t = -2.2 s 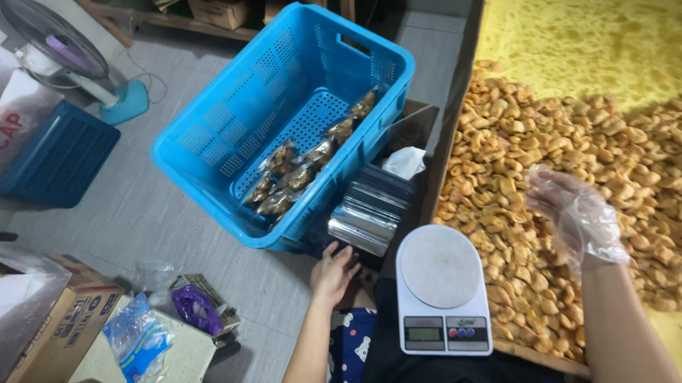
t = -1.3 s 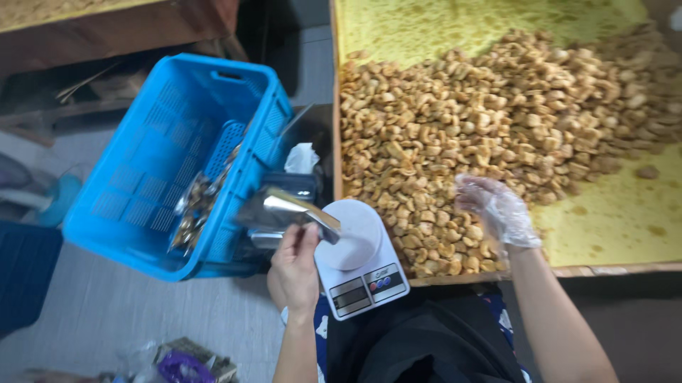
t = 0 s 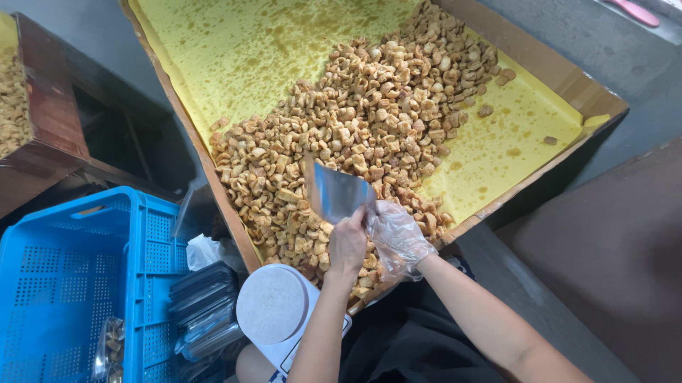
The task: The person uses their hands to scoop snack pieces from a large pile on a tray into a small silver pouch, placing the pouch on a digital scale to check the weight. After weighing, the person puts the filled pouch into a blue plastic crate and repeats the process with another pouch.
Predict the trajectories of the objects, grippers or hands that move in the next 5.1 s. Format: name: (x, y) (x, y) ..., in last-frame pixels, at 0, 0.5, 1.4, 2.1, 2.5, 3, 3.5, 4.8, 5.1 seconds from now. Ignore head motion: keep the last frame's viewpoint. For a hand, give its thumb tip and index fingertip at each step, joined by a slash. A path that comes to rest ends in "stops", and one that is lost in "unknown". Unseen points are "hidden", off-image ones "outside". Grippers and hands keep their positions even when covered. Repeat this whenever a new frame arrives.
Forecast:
silver pouch with clear front: (339, 193) (338, 200) (324, 198) (336, 196) (351, 180) (330, 182) (299, 172) (301, 186) (305, 197)
left hand: (361, 218)/(365, 204) (340, 234)/(319, 196) (273, 213)/(273, 213) (289, 206)/(295, 206) (291, 201)/(300, 205) (334, 201)/(335, 192) (284, 185)/(286, 155) (283, 202)/(285, 170) (286, 208)/(286, 178)
right hand: (369, 212)/(369, 207) (354, 214)/(351, 207) (379, 187)/(367, 182) (372, 193)/(368, 188) (403, 165)/(388, 161) (350, 203)/(345, 186) (394, 102)/(389, 104) (382, 203)/(372, 177) (386, 214)/(378, 193)

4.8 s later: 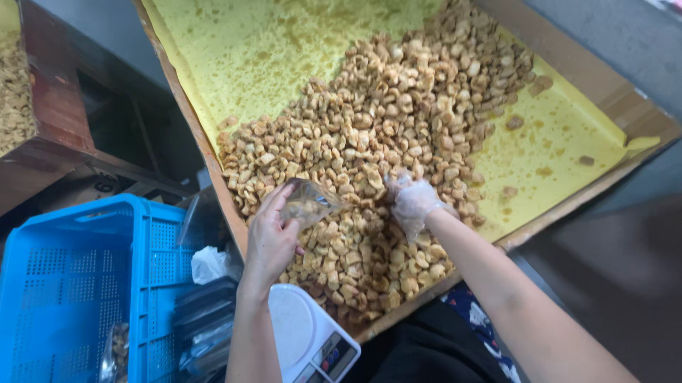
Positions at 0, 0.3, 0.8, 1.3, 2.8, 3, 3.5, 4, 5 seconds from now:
silver pouch with clear front: (311, 204) (315, 217) (345, 210) (340, 205) (301, 225) (303, 224) (335, 210) (321, 203) (308, 216)
handful of snack pieces: hidden (394, 213) (368, 161) (325, 175) hidden hidden hidden hidden hidden
handful of snack pieces: hidden hidden hidden hidden hidden (370, 203) (323, 176) hidden hidden
left hand: (292, 223)/(295, 186) (294, 230)/(295, 195) (336, 221)/(330, 187) (337, 206)/(333, 172) (279, 240)/(264, 199) (285, 238)/(270, 196) (327, 210)/(310, 177) (313, 212)/(299, 175) (293, 224)/(283, 187)
right hand: (396, 215)/(387, 186) (400, 230)/(393, 205) (368, 132)/(355, 134) (326, 152)/(311, 147) (380, 226)/(369, 197) (365, 225)/(356, 195) (313, 140)/(306, 133) (306, 146)/(295, 138) (390, 243)/(384, 230)

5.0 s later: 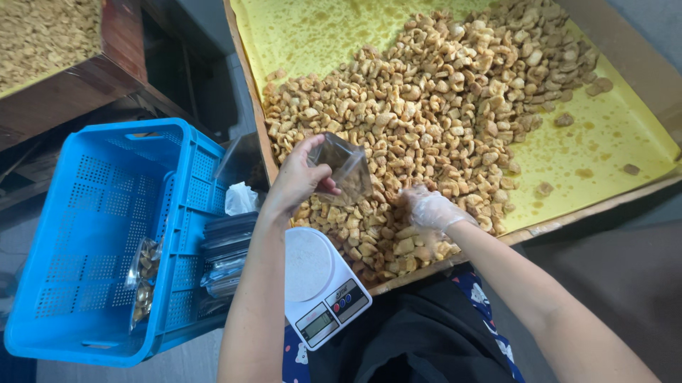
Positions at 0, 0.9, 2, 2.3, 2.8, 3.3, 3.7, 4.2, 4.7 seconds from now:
silver pouch with clear front: (343, 170) (360, 168) (330, 173) (331, 173) (353, 175) (357, 177) (346, 178) stops
handful of snack pieces: hidden hidden hidden (386, 157) (335, 155) hidden hidden hidden hidden
left hand: (329, 174)/(323, 139) (347, 169)/(340, 136) (314, 178)/(313, 144) (320, 182)/(315, 143) (342, 182)/(334, 145) (335, 178)/(346, 146) (324, 176)/(330, 144) (321, 182)/(323, 150) (329, 182)/(330, 149)
right hand: (414, 216)/(409, 203) (339, 103)/(329, 110) (380, 220)/(370, 198) (379, 166)/(377, 171) (347, 143)/(333, 128) (366, 165)/(337, 159) (384, 147)/(369, 138) (398, 211)/(383, 196) (365, 164)/(347, 141)

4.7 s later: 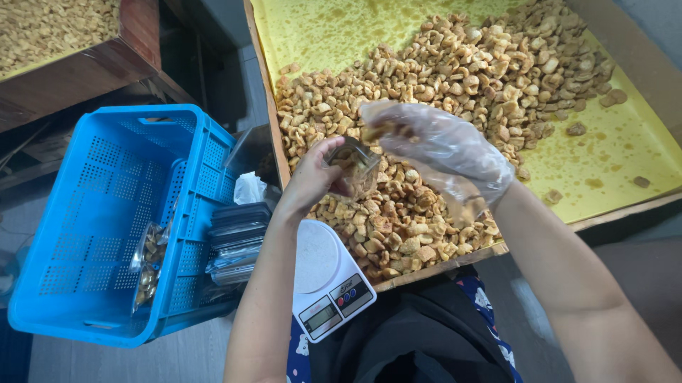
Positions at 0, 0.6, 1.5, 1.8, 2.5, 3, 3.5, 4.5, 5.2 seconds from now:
silver pouch with clear front: (355, 169) (363, 175) (279, 247) (280, 249) (270, 264) (282, 214) (270, 133) (255, 151) (257, 143)
left hand: (342, 172)/(344, 140) (345, 174)/(354, 141) (248, 248)/(243, 211) (260, 255)/(252, 223) (270, 300)/(201, 242) (261, 201)/(245, 203) (331, 181)/(272, 134) (315, 176)/(252, 136) (310, 196)/(226, 134)
right hand: (382, 153)/(365, 130) (369, 168)/(347, 159) (366, 204)/(352, 185) (374, 231)/(366, 218) (383, 234)/(377, 222) (365, 217)/(348, 214) (359, 173)/(339, 164) (345, 181)/(321, 167) (351, 178)/(328, 164)

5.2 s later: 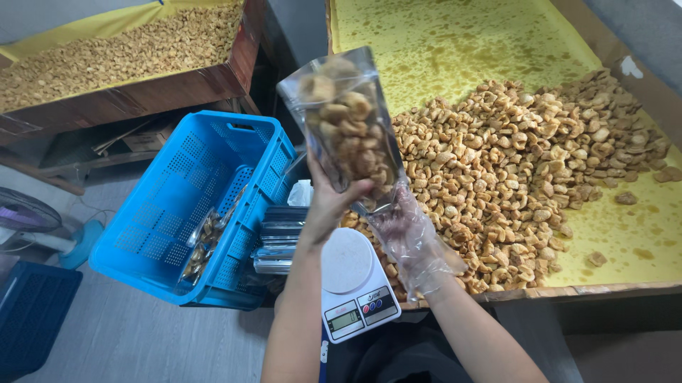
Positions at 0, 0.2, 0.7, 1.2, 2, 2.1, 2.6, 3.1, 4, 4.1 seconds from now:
silver pouch with clear front: (345, 133) (334, 143) (354, 147) (373, 186) (368, 187) (371, 185) (382, 191) (402, 200) (322, 245) (320, 247)
left hand: (370, 185)/(312, 131) (326, 179)/(309, 130) (357, 181)/(324, 137) (334, 167)/(336, 174) (352, 184)/(359, 159) (353, 182)/(360, 158) (371, 195)/(376, 167) (379, 198)/(396, 170) (305, 248)/(309, 213) (305, 245)/(313, 211)
right hand: (401, 186)/(382, 174) (394, 192)/(373, 186) (399, 194)/(380, 185) (419, 206)/(407, 194) (429, 236)/(424, 231) (412, 238)/(406, 234) (436, 204)/(431, 195) (409, 166)/(398, 152) (403, 219)/(395, 211) (407, 224)/(399, 216)

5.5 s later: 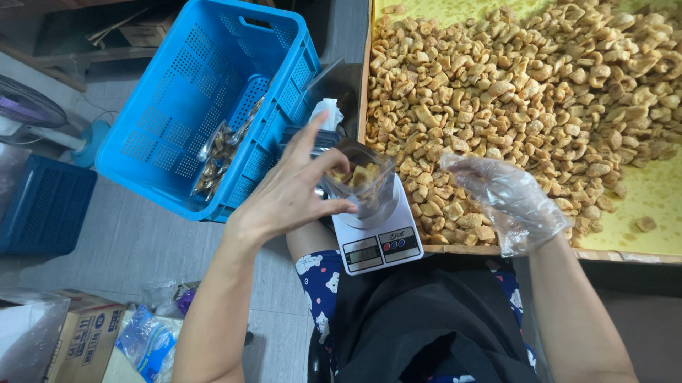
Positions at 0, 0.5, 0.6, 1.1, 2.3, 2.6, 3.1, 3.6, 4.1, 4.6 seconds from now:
silver pouch with clear front: (360, 179) (381, 113) (389, 101) (410, 130) (375, 174) (385, 264) (394, 279) (402, 278) (406, 273) (313, 217)
left hand: (353, 210)/(342, 174) (351, 70)/(332, 78) (359, 61)/(345, 66) (361, 120)/(375, 107) (361, 142)/(345, 134) (373, 219)/(365, 211) (377, 231)/(379, 207) (417, 221)/(411, 214) (366, 225)/(349, 225) (295, 196)/(313, 185)
right hand: (459, 174)/(451, 165) (446, 176)/(426, 175) (463, 161)/(447, 161) (450, 167)/(433, 161) (430, 193)/(418, 205) (389, 216)/(385, 206) (408, 215)/(411, 223) (424, 217)/(420, 219) (424, 209)/(422, 217) (322, 169)/(306, 151)

